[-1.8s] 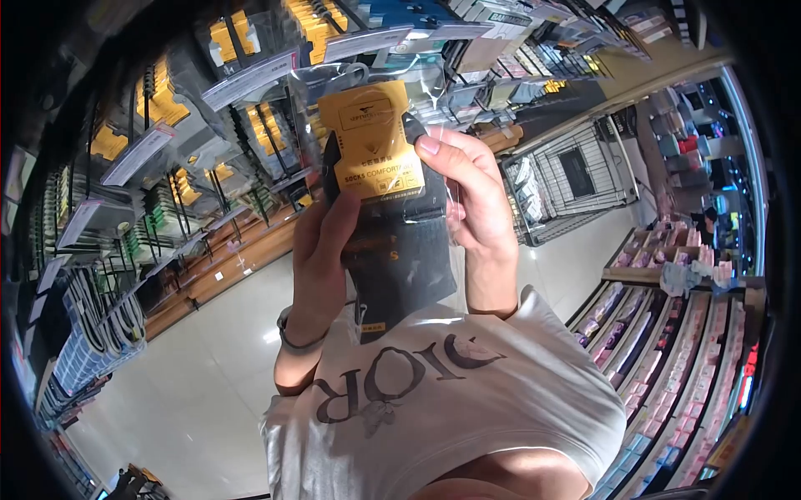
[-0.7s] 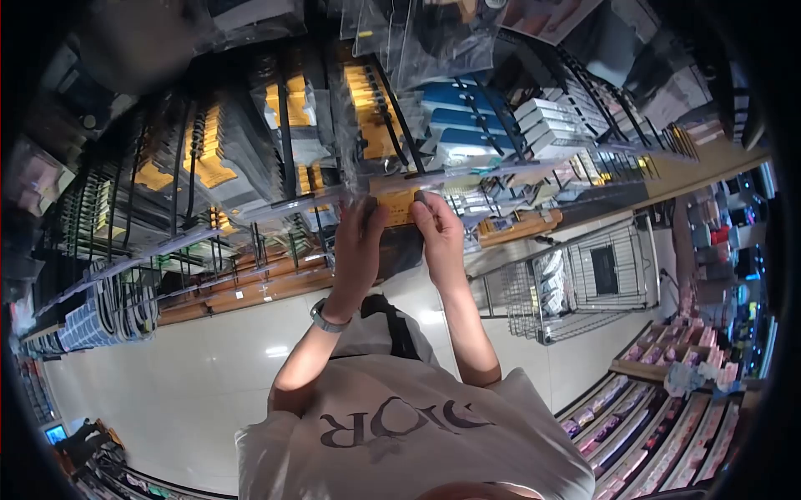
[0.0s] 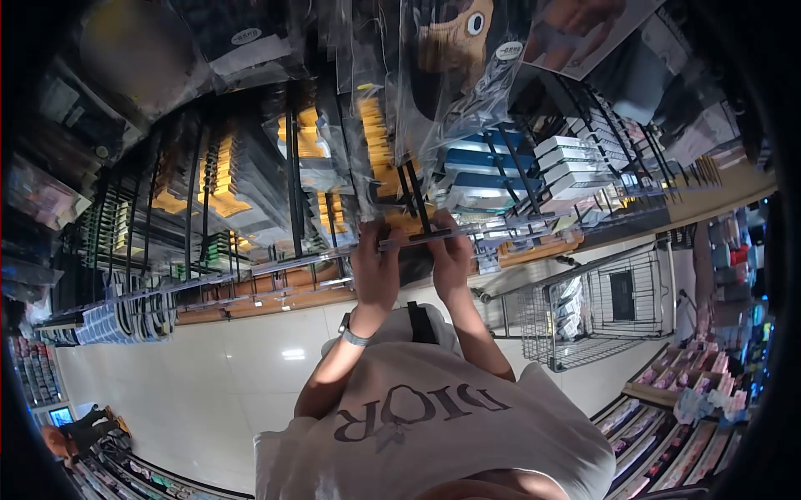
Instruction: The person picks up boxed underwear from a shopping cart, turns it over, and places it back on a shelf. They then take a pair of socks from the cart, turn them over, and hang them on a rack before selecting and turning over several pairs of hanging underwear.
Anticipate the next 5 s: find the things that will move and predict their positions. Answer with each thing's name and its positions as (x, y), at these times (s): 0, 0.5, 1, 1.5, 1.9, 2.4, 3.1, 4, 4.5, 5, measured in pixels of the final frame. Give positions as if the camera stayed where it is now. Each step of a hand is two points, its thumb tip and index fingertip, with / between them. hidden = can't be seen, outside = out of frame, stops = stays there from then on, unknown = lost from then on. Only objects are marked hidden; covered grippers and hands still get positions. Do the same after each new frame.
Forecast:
dark garment in clear bag with yellow label: (408, 227) (394, 205) hidden hidden hidden hidden hidden hidden hidden hidden
blue-gray underwear on green and white hanger card: hidden hidden hidden (570, 288) (570, 288) (570, 288) (570, 288) (588, 289) (625, 298) (647, 310)
blue-gray underwear on green and white hanger card: hidden hidden hidden hidden hidden hidden hidden (613, 302) (653, 313) (679, 330)
mauve underwear on green and white hanger card: hidden hidden hidden hidden hidden hidden hidden (609, 310) (648, 324) (672, 342)
left hand: (398, 231)/(390, 220) (379, 187)/(377, 199) (382, 245)/(365, 231) (485, 367)/(484, 365) (533, 368)/(533, 368) (576, 354)/(574, 356) (567, 321)/(564, 319) (613, 304)/(607, 297) (652, 302)/(648, 300) (679, 320)/(676, 315)
right hand: (428, 227)/(424, 219) (413, 190)/(407, 191) (440, 260)/(447, 246) (513, 391)/(523, 379) (557, 419)/(566, 412) (588, 398)/(591, 391) (596, 343)/(597, 341) (598, 333)/(597, 335) (650, 329)/(648, 327) (674, 342)/(678, 340)

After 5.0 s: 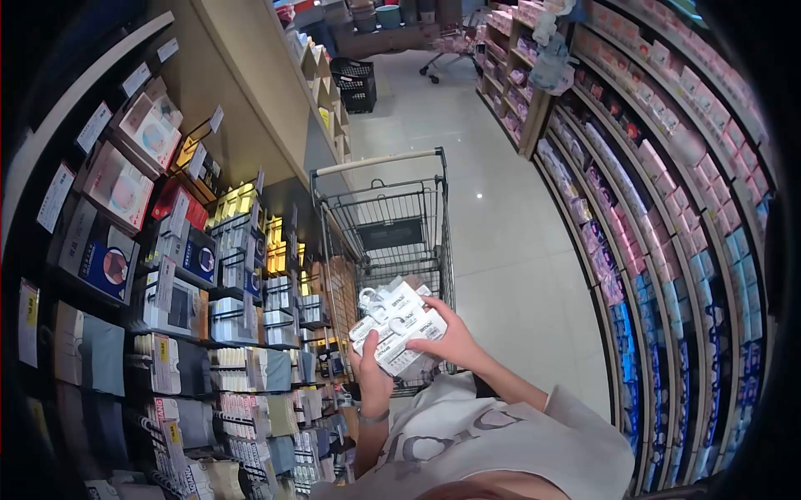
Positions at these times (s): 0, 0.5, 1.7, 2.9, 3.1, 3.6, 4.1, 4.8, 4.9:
blue-gray underwear on green and white hanger card: (373, 335) (367, 325) (410, 369) (442, 353) (434, 351) (369, 343) (438, 285) (434, 279) (429, 279)
blue-gray underwear on green and white hanger card: (396, 312) (433, 295) (553, 302) (550, 277) (538, 269) (520, 284) (517, 270) (531, 269) (528, 269)
mauve underwear on green and white hanger card: (413, 340) (477, 312) (578, 297) (568, 265) (555, 259) (541, 285) (537, 274) (548, 262) (543, 259)
left hand: (372, 333)/(369, 320) (373, 318)/(377, 307) (527, 309)/(562, 340) (568, 261)/(585, 332) (554, 257)/(570, 325) (396, 302)/(408, 291) (520, 288)/(497, 272) (509, 305)/(476, 282) (498, 305)/(461, 284)
right hand: (410, 347)/(419, 301) (481, 297)/(470, 278) (573, 285)/(533, 264) (543, 249)/(529, 247) (532, 245)/(512, 241) (543, 233)/(531, 251) (536, 225)/(521, 235) stops

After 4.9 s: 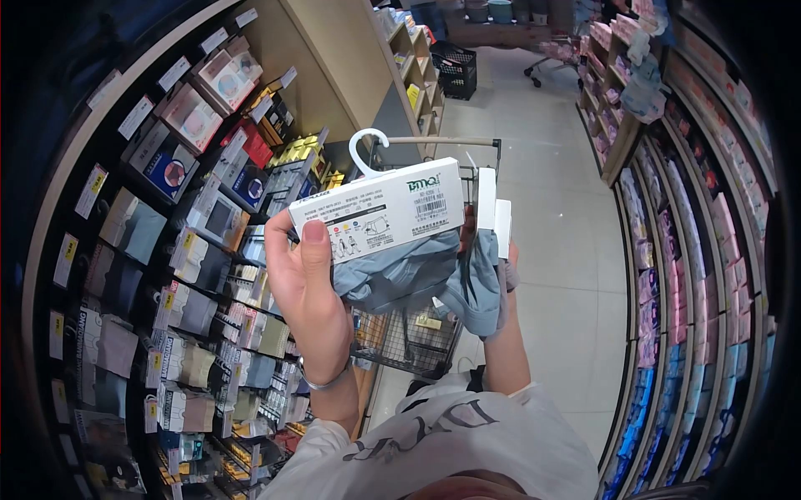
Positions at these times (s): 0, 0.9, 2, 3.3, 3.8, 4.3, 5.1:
blue-gray underwear on green and white hanger card: (383, 235) (375, 228) (382, 299) (185, 433) (181, 464) (220, 424) (176, 423)
blue-gray underwear on green and white hanger card: (483, 256) (477, 244) (485, 255) (259, 406) (225, 449) (234, 438) (183, 402)
mauve underwear on green and white hanger card: (504, 252) (499, 243) (518, 246) (262, 395) (245, 415) (233, 431) (203, 432)
left hand: (310, 223)/(311, 208) (297, 211)/(308, 201) (333, 231)/(370, 221) (161, 433)/(169, 409) (167, 441)/(179, 452) (198, 421)/(211, 419) (188, 431)/(186, 409)
right hand: (507, 213)/(476, 212) (506, 206)/(465, 213) (500, 219)/(473, 209) (244, 370)/(231, 357) (205, 409)/(192, 415) (216, 420)/(220, 399) (191, 420)/(194, 397)

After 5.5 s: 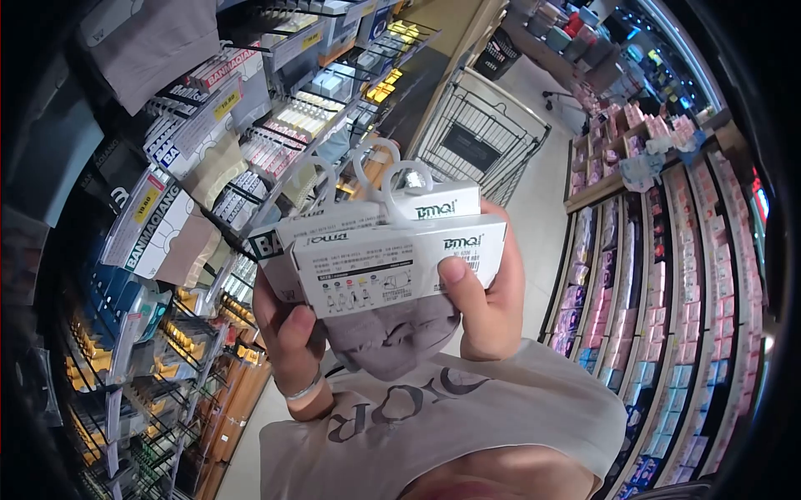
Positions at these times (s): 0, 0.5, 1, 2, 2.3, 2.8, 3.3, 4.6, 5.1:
blue-gray underwear on green and white hanger card: (273, 256) (347, 200) (339, 196) (301, 179) (308, 185) (298, 168) (285, 175) (304, 202) (342, 211)
blue-gray underwear on green and white hanger card: (376, 215) (388, 213) (457, 203) (465, 258) (459, 231) (523, 226) (506, 232) (430, 241) (430, 205)
mauve underwear on green and white hanger card: (394, 294) (374, 287) (394, 255) (336, 226) (331, 251) (344, 227) (337, 221) (370, 205) (388, 285)
left hand: (301, 313)/(279, 237) (313, 266)/(302, 231) (332, 228)/(363, 210) (301, 229)/(277, 208) (309, 239)/(272, 210) (296, 224)/(272, 201) (296, 225)/(264, 204) (302, 253)/(324, 224) (356, 267)/(313, 212)
right hand: (436, 264)/(451, 203) (449, 223)/(430, 229) (506, 184)/(497, 197) (571, 213)/(544, 218) (548, 194)/(520, 193) (488, 200)/(485, 211) (553, 164)/(530, 160) (351, 324)/(355, 312) (421, 207)/(384, 215)

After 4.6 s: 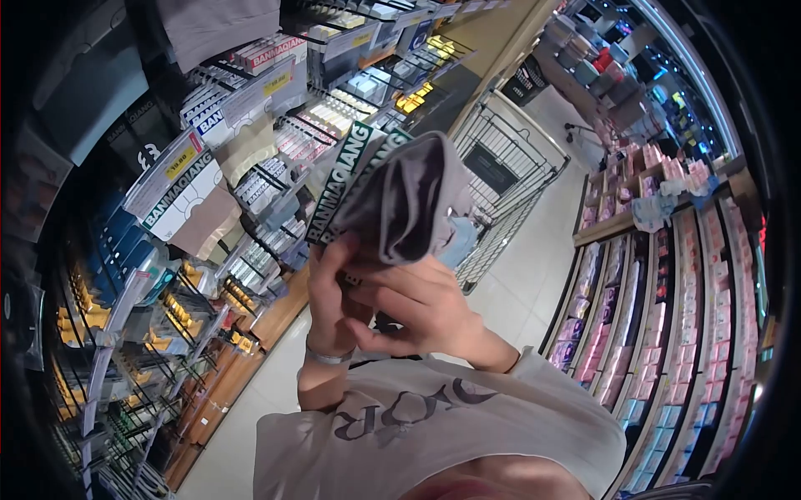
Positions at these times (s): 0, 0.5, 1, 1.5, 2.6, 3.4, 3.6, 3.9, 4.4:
blue-gray underwear on green and white hanger card: (340, 187) (377, 201) (343, 244) (336, 307) (251, 320) (285, 223) (309, 191) (265, 215) (299, 196)
blue-gray underwear on green and white hanger card: (457, 240) (454, 213) hidden hidden (327, 301) (320, 261) (311, 241) (233, 161) (271, 142)
mauve underwear on green and white hanger card: (403, 200) (411, 277) (389, 312) (368, 353) (282, 341) (256, 268) (313, 209) (239, 164) (276, 148)
left hand: (331, 235)/(355, 212) (385, 254)/(348, 199) (344, 271)/(333, 249) (326, 327)/(327, 318) (249, 322)/(249, 308) (287, 251)/(262, 237) (253, 233)/(264, 217) (268, 168)/(306, 162) (276, 148)/(348, 126)
right hand: (370, 311)/(377, 298) (445, 213)/(408, 216) (424, 275)/(402, 276) (390, 355)/(371, 325) (358, 279)/(343, 262) (331, 238)/(342, 194) (324, 260)/(332, 167) (347, 289)/(323, 244) (399, 210)/(390, 174)

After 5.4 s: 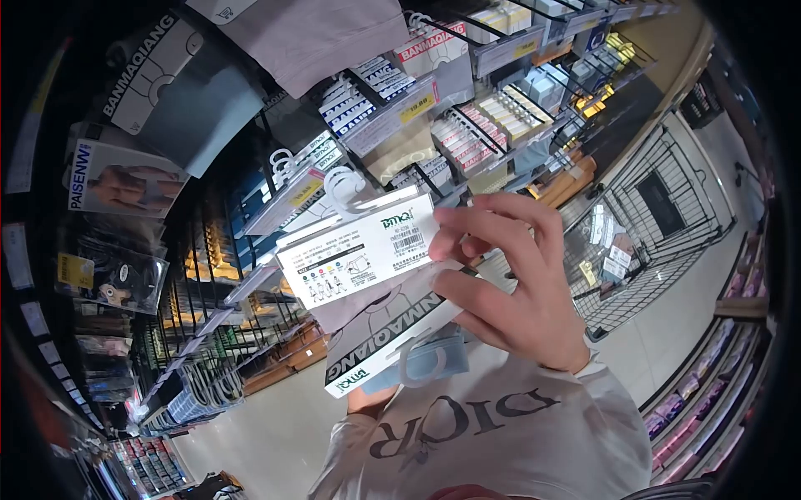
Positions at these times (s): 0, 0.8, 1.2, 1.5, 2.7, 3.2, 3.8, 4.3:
blue-gray underwear on green and white hanger card: (398, 344) (419, 341) (412, 322) (383, 340) (357, 378) (170, 295) (109, 349) (82, 200)
blue-gray underwear on green and white hanger card: (350, 210) (368, 255) (366, 267) (350, 307) (325, 393) (208, 380) (177, 453) (132, 306)
mauve underwear on green and white hanger card: (363, 265) (405, 296) (390, 287) (364, 312) (338, 382) (183, 320) (129, 380) (94, 226)
left hand: (370, 247)/(446, 237) (374, 269)/(439, 257) (368, 280)/(428, 265) (358, 305)/(412, 288) (301, 350)/(348, 326) (166, 397)/(163, 344) (144, 453)/(121, 353) (88, 311)/(72, 231)
right hand: (467, 290)/(452, 279) (461, 289)/(468, 266) (443, 295)/(443, 249) (397, 287)/(374, 217) (316, 201)/(306, 177) (210, 367)/(223, 270) (170, 427)/(104, 272) (135, 247)/(109, 103)

